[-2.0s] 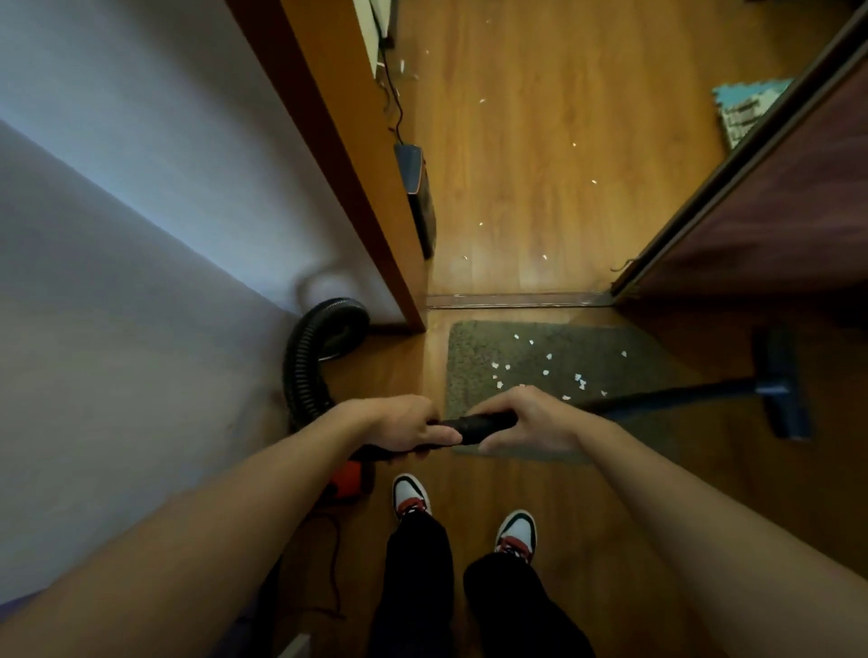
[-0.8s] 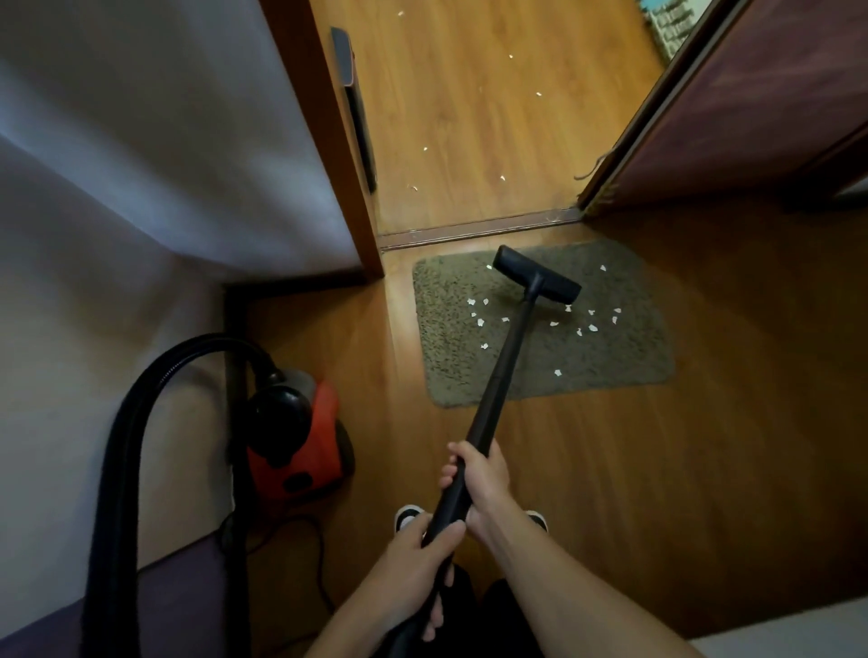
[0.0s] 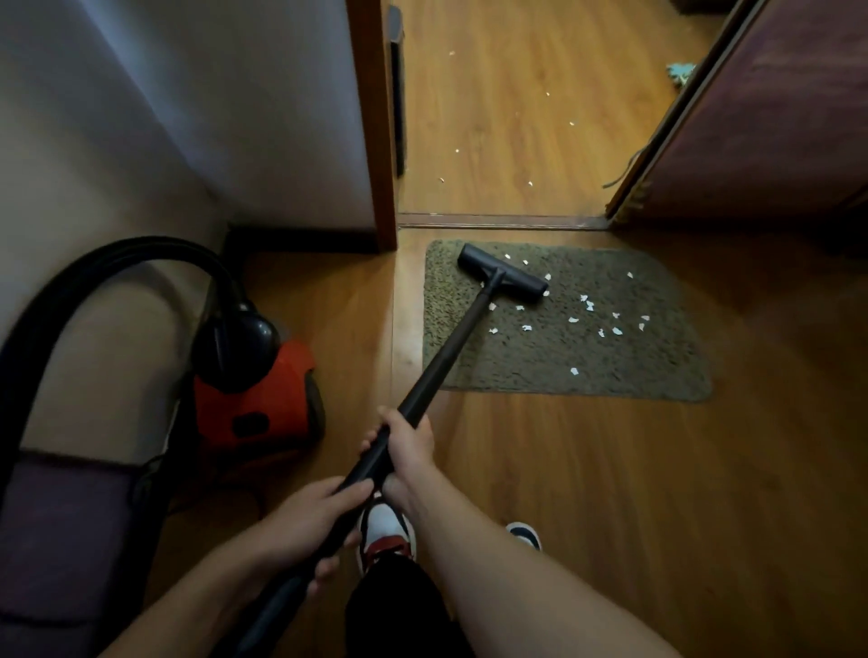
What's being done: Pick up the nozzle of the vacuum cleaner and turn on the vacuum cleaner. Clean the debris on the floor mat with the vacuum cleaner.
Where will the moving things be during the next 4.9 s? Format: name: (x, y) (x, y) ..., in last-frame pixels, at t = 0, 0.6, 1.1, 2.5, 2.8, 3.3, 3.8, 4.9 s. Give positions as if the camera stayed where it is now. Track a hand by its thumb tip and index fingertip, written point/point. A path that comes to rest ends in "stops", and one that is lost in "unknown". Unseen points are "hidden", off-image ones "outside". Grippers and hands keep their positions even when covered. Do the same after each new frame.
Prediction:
black vacuum wand with floor nozzle: (425, 391) (401, 417) (395, 416) (403, 406) (413, 413) (439, 419) (413, 455) (486, 399)
left hand: (376, 483)/(375, 512) (349, 518)/(362, 542) (276, 482)/(258, 439) (289, 451)/(260, 421) (360, 473)/(364, 471) (386, 542)/(384, 532) (373, 548)/(368, 514) (460, 477)/(456, 470)
right hand: (375, 418)/(389, 414) (360, 451)/(380, 440) (354, 447)/(378, 432) (364, 447)/(382, 434) (379, 441)/(387, 437) (413, 428)/(434, 411) (376, 468)/(402, 451) (448, 418)/(463, 410)

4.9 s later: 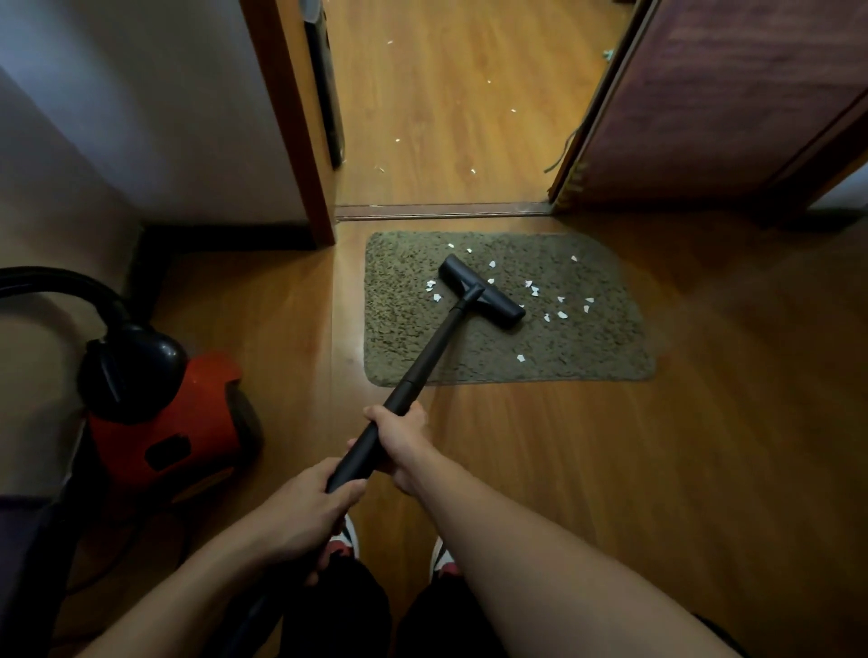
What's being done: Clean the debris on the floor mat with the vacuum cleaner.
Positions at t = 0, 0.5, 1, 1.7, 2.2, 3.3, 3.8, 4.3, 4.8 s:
black vacuum wand with floor nozzle: (406, 391) (398, 382) (339, 426) (336, 400) (364, 370) (309, 464) (365, 444) (409, 402) (368, 423)
left hand: (368, 477)/(367, 469) (366, 458)/(362, 458) (281, 541)/(280, 522) (294, 497)/(294, 488) (336, 440)/(332, 438) (232, 602)/(241, 585) (310, 559)/(308, 556) (373, 482)/(369, 479) (320, 528)/(317, 522)
right hand: (370, 413)/(390, 404) (364, 398)/(383, 391) (286, 454)/(315, 443) (294, 425)/(318, 418) (335, 387)/(350, 380) (251, 492)/(289, 476) (311, 459)/(342, 453) (375, 412)/(394, 406) (327, 440)/(349, 434)

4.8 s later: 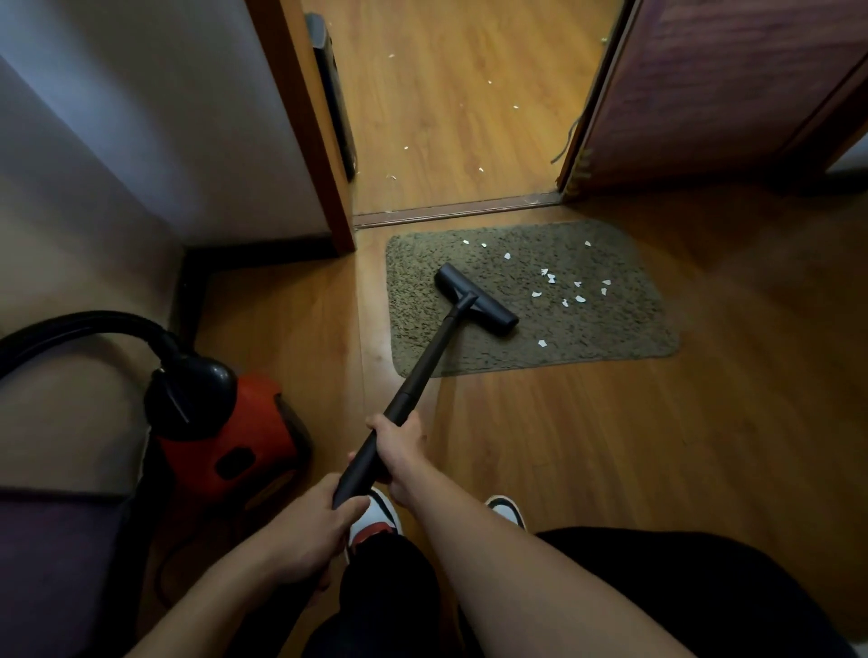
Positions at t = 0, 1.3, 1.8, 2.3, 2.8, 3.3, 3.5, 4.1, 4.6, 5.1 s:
black vacuum wand with floor nozzle: (403, 403) (406, 340) (388, 377) (370, 404) (416, 331) (437, 307) (436, 311) (400, 364) (416, 370) (453, 317)
left hand: (369, 491)/(366, 488) (393, 398)/(385, 394) (360, 458)/(355, 451) (338, 485)/(335, 469) (407, 394)/(403, 396) (436, 364)/(431, 366) (434, 370)/(429, 370) (377, 447)/(372, 446) (398, 447)/(390, 439) (445, 368)/(440, 369)
right hand: (367, 423)/(385, 418) (387, 357)/(399, 353) (358, 405)/(379, 391) (326, 436)/(361, 419) (395, 352)/(404, 348) (418, 326)/(426, 326) (418, 331)/(425, 330) (376, 391)/(392, 383) (391, 391)/(403, 386) (434, 330)/(442, 333)

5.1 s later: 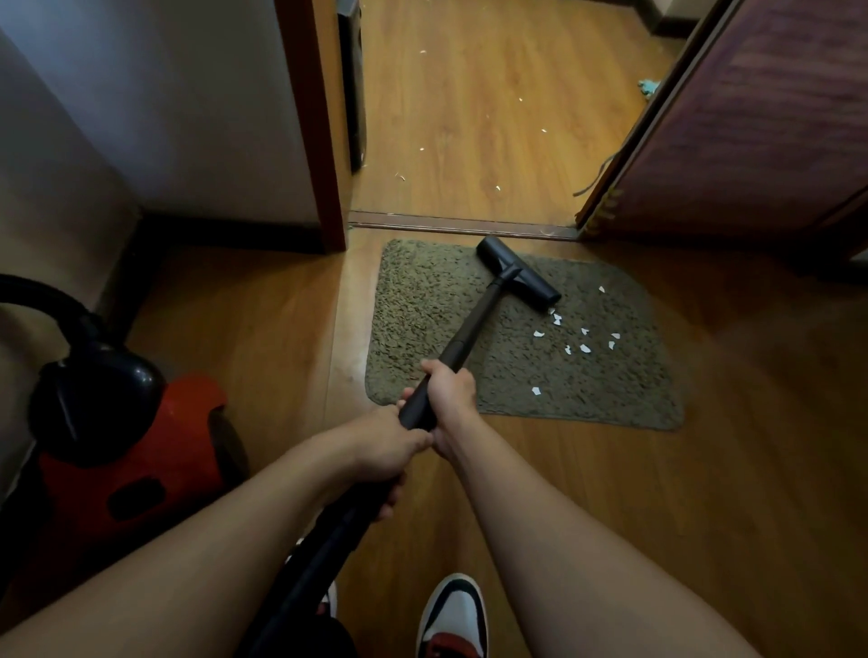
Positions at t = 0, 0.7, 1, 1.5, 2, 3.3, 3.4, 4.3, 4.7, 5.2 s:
black vacuum wand with floor nozzle: (449, 361) (433, 390) (391, 456) (379, 568) (479, 515) (403, 497) (418, 481) (512, 408) (517, 466) (510, 527)
left hand: (430, 433)/(422, 429) (402, 475)/(393, 456) (320, 600)/(318, 566) outside (414, 656)/(409, 604) (321, 649)/(318, 617) (347, 621)/(340, 590) (489, 500)/(471, 477) (486, 616)/(460, 577) outside/(444, 638)
right hand: (422, 370)/(430, 373) (402, 402)/(411, 403) (344, 477)/(367, 471) (332, 560)/(364, 550) (431, 511)/(449, 510) (355, 501)/(380, 498) (374, 486)/(401, 480) (468, 414)/(477, 415) (458, 479)/(474, 474) (450, 555)/(471, 534)

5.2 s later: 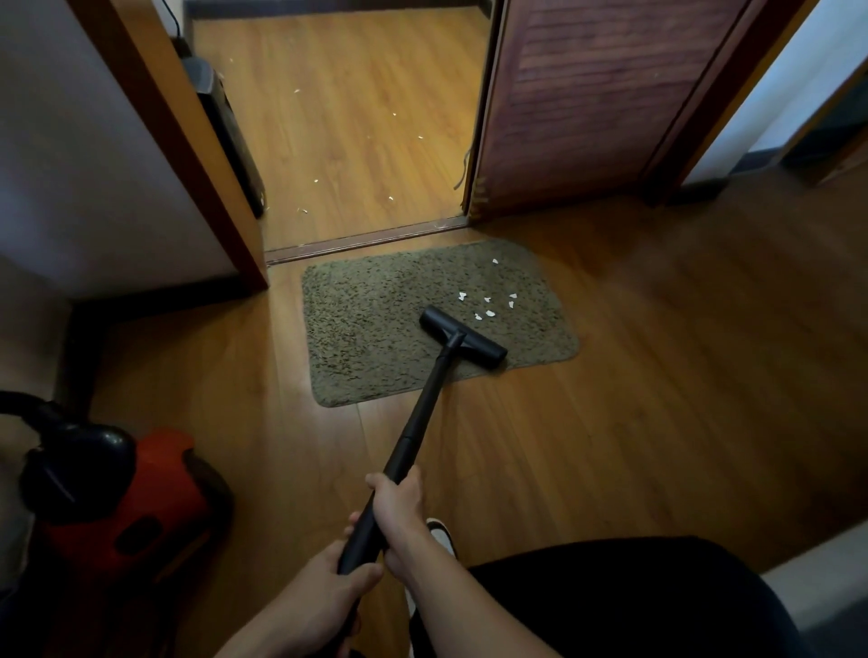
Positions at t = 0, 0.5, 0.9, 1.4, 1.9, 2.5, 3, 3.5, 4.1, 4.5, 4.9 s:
black vacuum wand with floor nozzle: (406, 449) (444, 404) (458, 386) (423, 416) (361, 452) (322, 474) (377, 416) (415, 374) (388, 391) (377, 439) (460, 401)
left hand: (382, 559)/(369, 527) (432, 485)/(427, 478) (450, 456)/(445, 448) (403, 506)/(393, 489) (325, 568)/(314, 534) (282, 597)/(276, 564) (353, 499)/(341, 478) (405, 434)/(401, 432) (370, 464)/(361, 460) (345, 538)/(334, 526) (446, 474)/(441, 477)
right hand: (372, 482)/(391, 468) (417, 427)/(431, 420) (433, 405)/(444, 402) (393, 439)/(410, 430) (329, 479)/(356, 464) (291, 502)/(316, 489) (352, 434)/(369, 429) (395, 388)/(404, 389) (364, 414)/(375, 406) (346, 462)/(364, 454) (432, 417)/(448, 415)

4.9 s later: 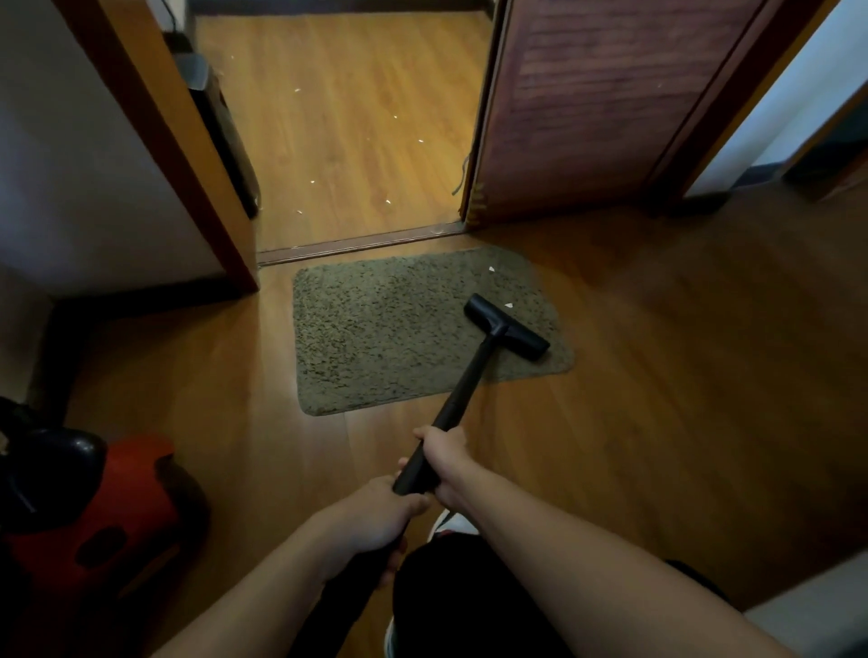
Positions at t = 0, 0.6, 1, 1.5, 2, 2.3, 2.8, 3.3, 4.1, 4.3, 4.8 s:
black vacuum wand with floor nozzle: (446, 419) (485, 372) (468, 377) (392, 422) (434, 358) (446, 342) (451, 335) (396, 399) (395, 352) (410, 326) (453, 288)
left hand: (427, 500)/(422, 502) (479, 429)/(475, 430) (456, 439)/(450, 441) (363, 514)/(350, 502) (421, 410)/(416, 406) (439, 384)/(430, 394) (446, 392)/(441, 394) (365, 496)/(355, 502) (363, 411)/(354, 425) (382, 378)/(370, 396) (438, 330)/(426, 346)
right hand: (417, 434)/(435, 431) (459, 386)/(469, 386) (440, 395)/(452, 391) (364, 446)/(385, 431) (406, 373)/(418, 372) (422, 361)/(432, 359) (431, 355)/(437, 350) (368, 426)/(384, 413) (375, 363)/(417, 354) (392, 340)/(429, 334) (434, 304)/(469, 303)

